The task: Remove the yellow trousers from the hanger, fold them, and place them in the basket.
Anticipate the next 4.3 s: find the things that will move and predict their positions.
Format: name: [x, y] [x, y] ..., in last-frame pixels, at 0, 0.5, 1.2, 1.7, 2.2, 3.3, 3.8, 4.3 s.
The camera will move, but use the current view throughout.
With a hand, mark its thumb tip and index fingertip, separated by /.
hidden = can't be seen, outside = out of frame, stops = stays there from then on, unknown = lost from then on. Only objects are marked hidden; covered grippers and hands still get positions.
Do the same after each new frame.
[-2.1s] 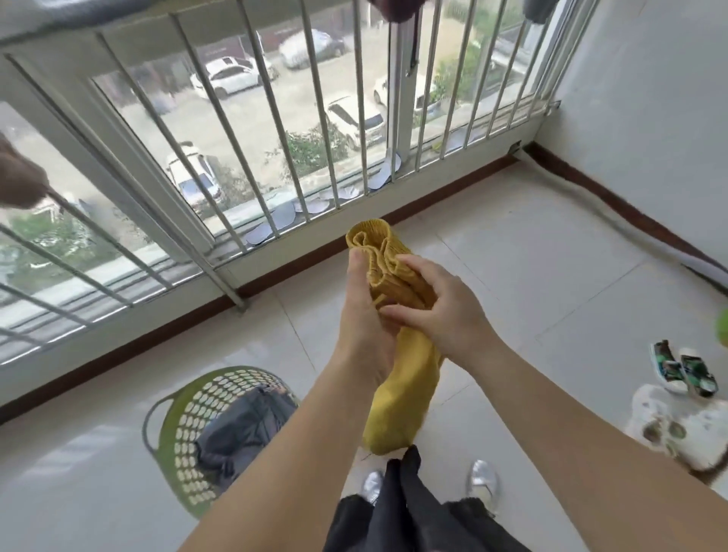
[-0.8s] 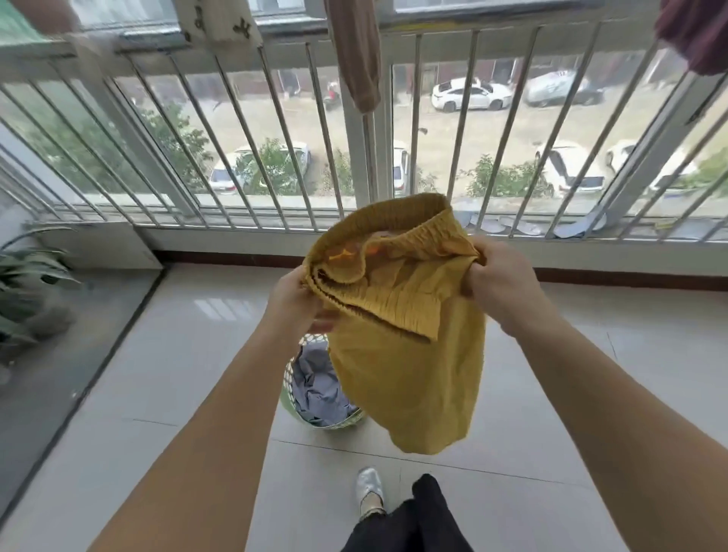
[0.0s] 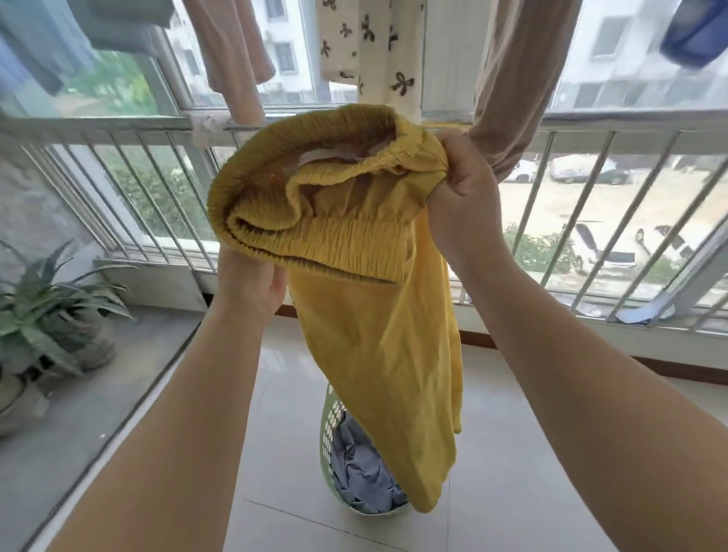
yellow trousers: [370, 290] [302, 273] [307, 312] [335, 353] [357, 355] [377, 423] [377, 429] [380, 441]
left hand: [283, 214]/[281, 211] [266, 236]/[266, 234] [279, 288]/[274, 302] [310, 328]/[307, 344] [323, 327]/[336, 325] [338, 445]/[360, 430] [364, 439]/[367, 433] [371, 490]/[374, 438]
right hand: [417, 172]/[409, 153] [363, 219]/[351, 208] [384, 288]/[372, 281] [393, 325]/[386, 327] [392, 315]/[385, 313] [404, 444]/[394, 434] [391, 436]/[389, 436] [391, 478]/[381, 431]

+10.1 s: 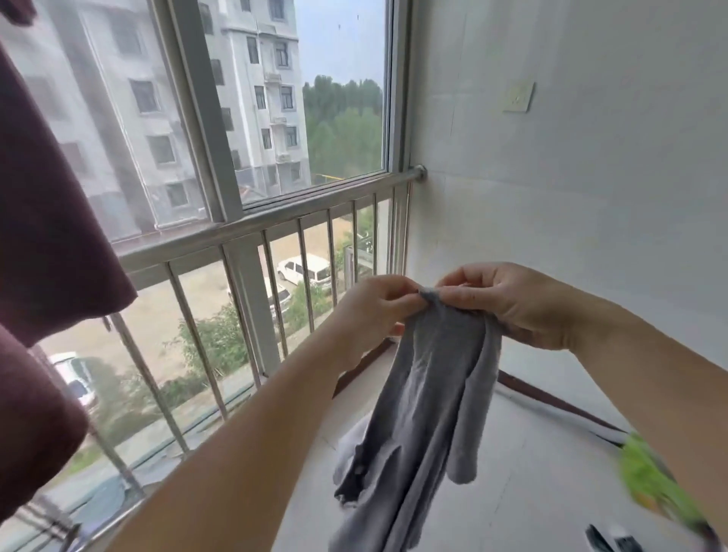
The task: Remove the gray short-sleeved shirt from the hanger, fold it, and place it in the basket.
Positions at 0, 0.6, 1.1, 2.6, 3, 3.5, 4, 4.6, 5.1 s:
gray short-sleeved shirt: [421, 410] [460, 492] [452, 518] [455, 549] outside outside outside outside outside
left hand: [423, 300]/[430, 306] [419, 415]/[424, 409] [374, 515]/[403, 485] [344, 519]/[357, 494] [417, 524]/[416, 520] [340, 543]/outside outside outside outside
right hand: [439, 296]/[432, 304] [413, 390]/[420, 395] [456, 434]/[450, 433] [501, 485]/[518, 482] [453, 537]/[444, 507] [485, 527]/[517, 542] outside outside outside

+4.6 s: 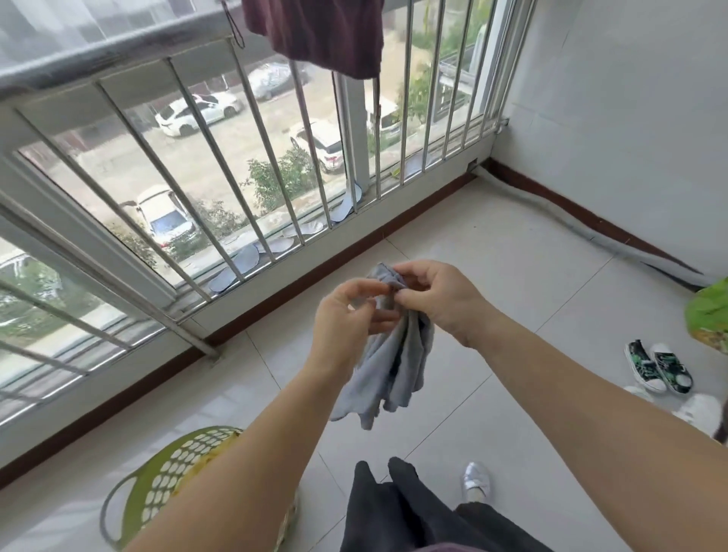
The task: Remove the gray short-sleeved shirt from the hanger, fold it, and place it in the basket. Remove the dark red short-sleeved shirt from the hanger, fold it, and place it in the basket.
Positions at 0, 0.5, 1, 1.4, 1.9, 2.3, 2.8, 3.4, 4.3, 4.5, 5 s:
gray short-sleeved shirt: [389, 353] [377, 404] [382, 509] outside outside outside outside [154, 546] outside stops
left hand: [371, 300]/[384, 289] [363, 329]/[362, 318] [330, 397]/[329, 378] [167, 534]/[184, 493] outside outside outside outside/[186, 544] [137, 549]/[143, 508] outside/[95, 505] outside
right hand: [394, 295]/[381, 273] [397, 306]/[369, 288] [389, 325]/[382, 330] [276, 432]/[271, 429] [15, 534]/outside outside [147, 547]/outside [224, 507]/[205, 508] [179, 520]/[178, 496] [104, 546]/[106, 514] outside

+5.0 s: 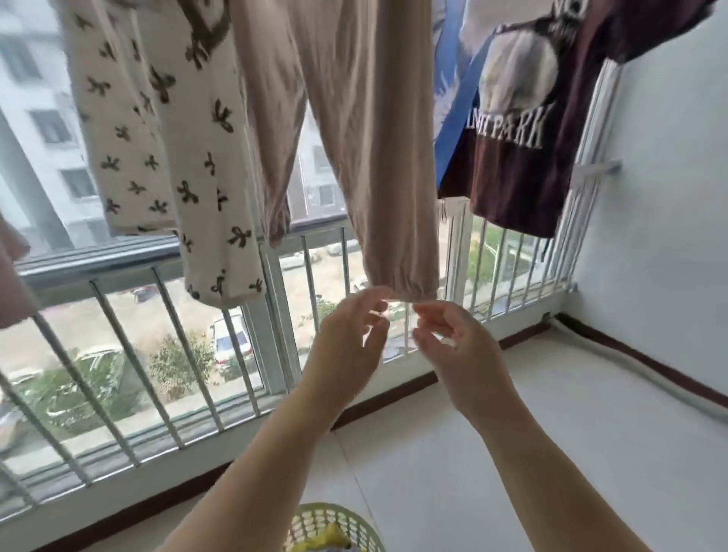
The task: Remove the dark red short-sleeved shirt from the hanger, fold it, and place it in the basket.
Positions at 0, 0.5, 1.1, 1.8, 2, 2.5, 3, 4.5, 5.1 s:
dark red short-sleeved shirt: [529, 120] [529, 120] [529, 120] outside outside outside outside [588, 213] [571, 304]
left hand: [384, 317]/[391, 287] [557, 97]/[585, 43] outside outside outside outside outside [570, 143]/[581, 139] [567, 229]/[562, 226]
right hand: [414, 324]/[410, 303] [555, 116]/[557, 87] outside outside outside outside outside [582, 122]/[585, 139] [561, 210]/[563, 213]

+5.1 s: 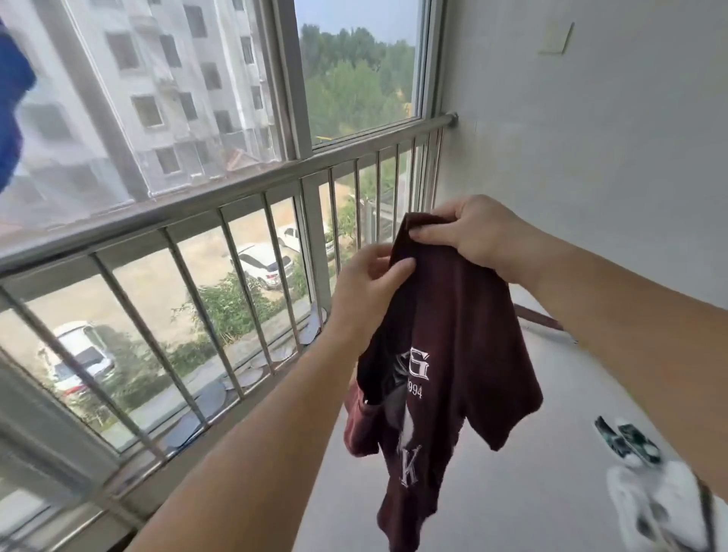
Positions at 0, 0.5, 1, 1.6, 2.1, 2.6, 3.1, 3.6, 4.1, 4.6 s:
dark red short-sleeved shirt: [438, 359] [473, 420] [453, 531] outside outside outside outside outside outside outside
left hand: [415, 261]/[409, 254] [493, 551]/[462, 471] [336, 541]/outside outside outside outside outside outside outside outside
right hand: [403, 231]/[407, 233] [454, 337]/[451, 330] [483, 419]/[494, 428] outside outside outside outside outside outside outside

